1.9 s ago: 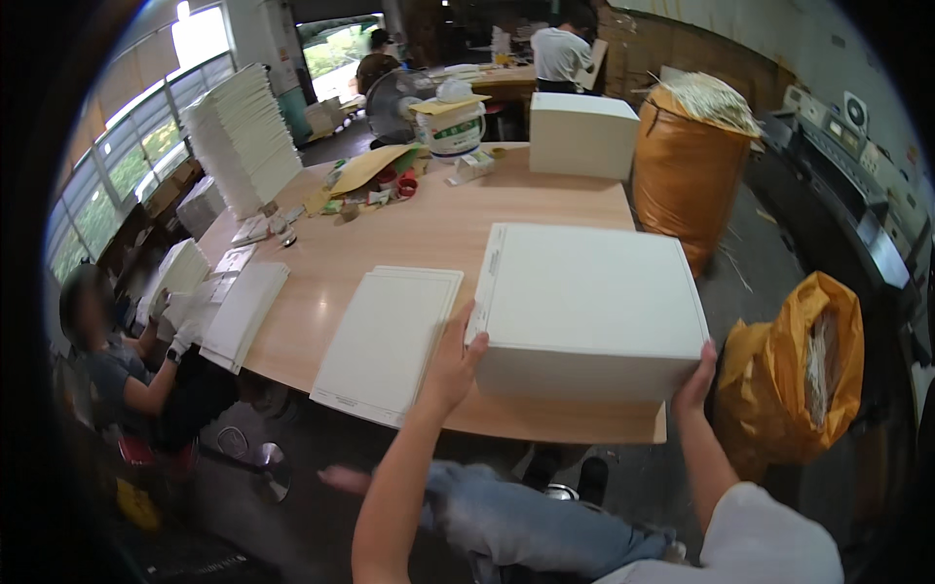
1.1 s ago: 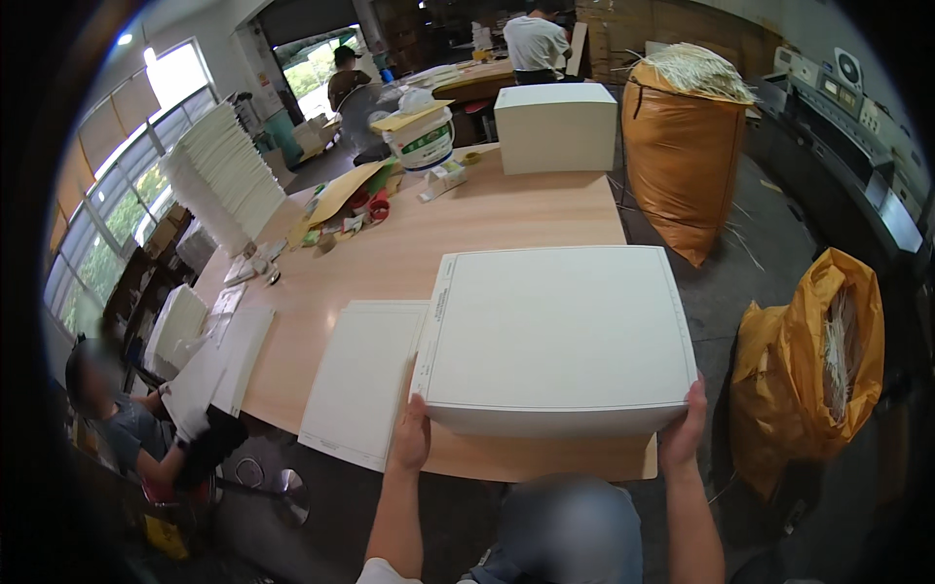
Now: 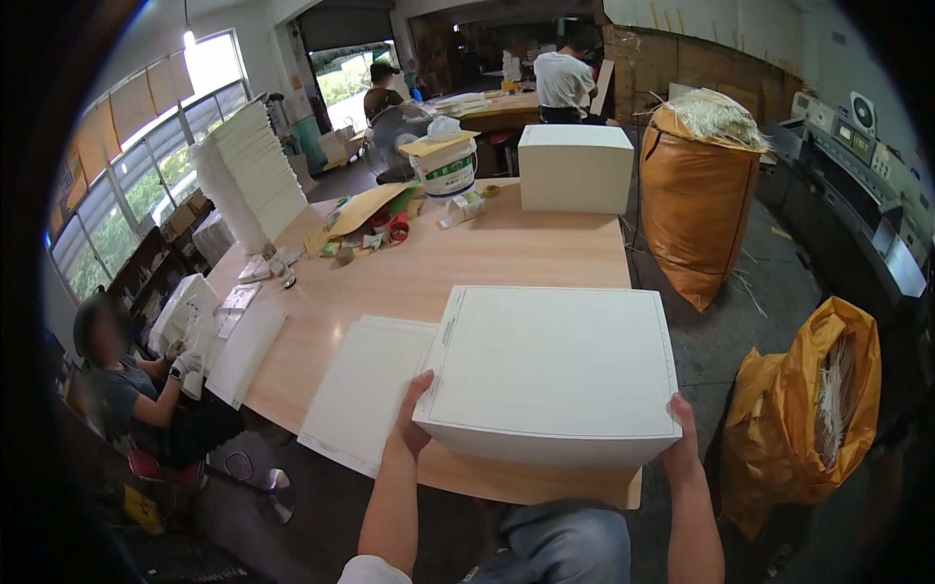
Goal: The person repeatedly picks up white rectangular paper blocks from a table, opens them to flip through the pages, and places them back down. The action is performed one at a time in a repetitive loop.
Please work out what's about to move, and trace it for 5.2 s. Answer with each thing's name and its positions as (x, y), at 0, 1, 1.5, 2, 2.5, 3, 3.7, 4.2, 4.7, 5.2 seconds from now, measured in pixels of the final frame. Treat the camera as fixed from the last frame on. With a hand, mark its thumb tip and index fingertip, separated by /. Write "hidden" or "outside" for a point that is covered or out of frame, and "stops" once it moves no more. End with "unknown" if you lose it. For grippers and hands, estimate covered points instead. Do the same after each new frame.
bundle of white printed sheets: (552, 359) (572, 369) (574, 363) (584, 369) (583, 366) (583, 366) (588, 365) (580, 358) (587, 364) (572, 402)
left hand: (425, 373)/(452, 370) (584, 414)/(594, 403) (594, 439)/(604, 405) (587, 439)/(603, 372) (588, 449)/(600, 405) (589, 441)/(609, 401) (587, 436)/(609, 409) (583, 436)/(603, 399) (448, 410)/(465, 386) (408, 461)/(412, 452)
right hand: (676, 399)/(653, 383) (673, 437)/(690, 452) (675, 381)/(676, 412) (690, 374)/(684, 410) (688, 372)/(682, 407) (687, 367)/(679, 401) (686, 369)/(678, 400) (629, 439)/(644, 422) (571, 463)/(590, 445) (580, 461)/(597, 434)

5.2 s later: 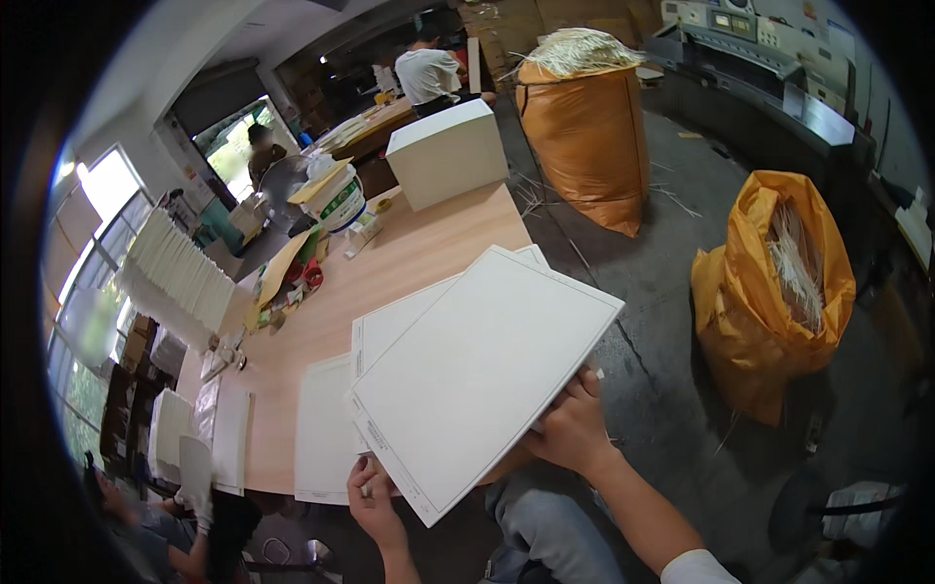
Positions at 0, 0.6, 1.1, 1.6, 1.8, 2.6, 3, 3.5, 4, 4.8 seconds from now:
bundle of white printed sheets: (479, 372) (466, 385) (311, 403) (338, 421) (330, 418) stops
left hand: (371, 478)/(374, 469) (397, 480)/(404, 459) (322, 478)/(322, 466) (331, 489)/(338, 480) (334, 472)/(328, 457) (367, 450)/(349, 414) (476, 373)/(483, 364) (499, 384)/(503, 365) (508, 415)/(500, 357) (491, 385)/(463, 310)
right hand: (519, 425)/(522, 393) (537, 412)/(542, 379) (539, 409)/(532, 373) (552, 410)/(546, 377) (605, 386)/(622, 346) (583, 384)/(600, 347) (595, 357)/(600, 355) (558, 325)/(587, 358) (563, 300)/(576, 337) (540, 303)/(568, 343)

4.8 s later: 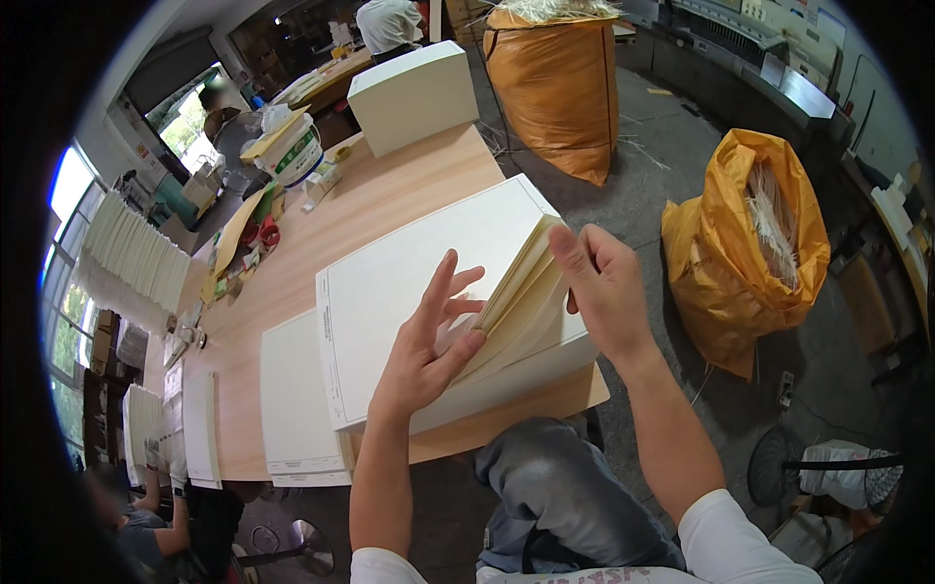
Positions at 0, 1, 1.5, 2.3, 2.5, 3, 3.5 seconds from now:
bundle of white printed sheets: (435, 289) (436, 286) (433, 286) (440, 281) (444, 290) (462, 292) (476, 312)
left hand: (486, 335)/(449, 247) (491, 347)/(484, 287) (498, 357)/(491, 305) (500, 358)/(503, 310) (503, 370)/(535, 332) (366, 435)/(362, 424) (398, 427)/(421, 410)
right hand: (551, 232)/(575, 281) (560, 226)/(575, 276) (559, 227)/(576, 272) (530, 349)/(546, 325) (512, 392)/(509, 350) (526, 377)/(529, 343) (533, 371)/(529, 337)

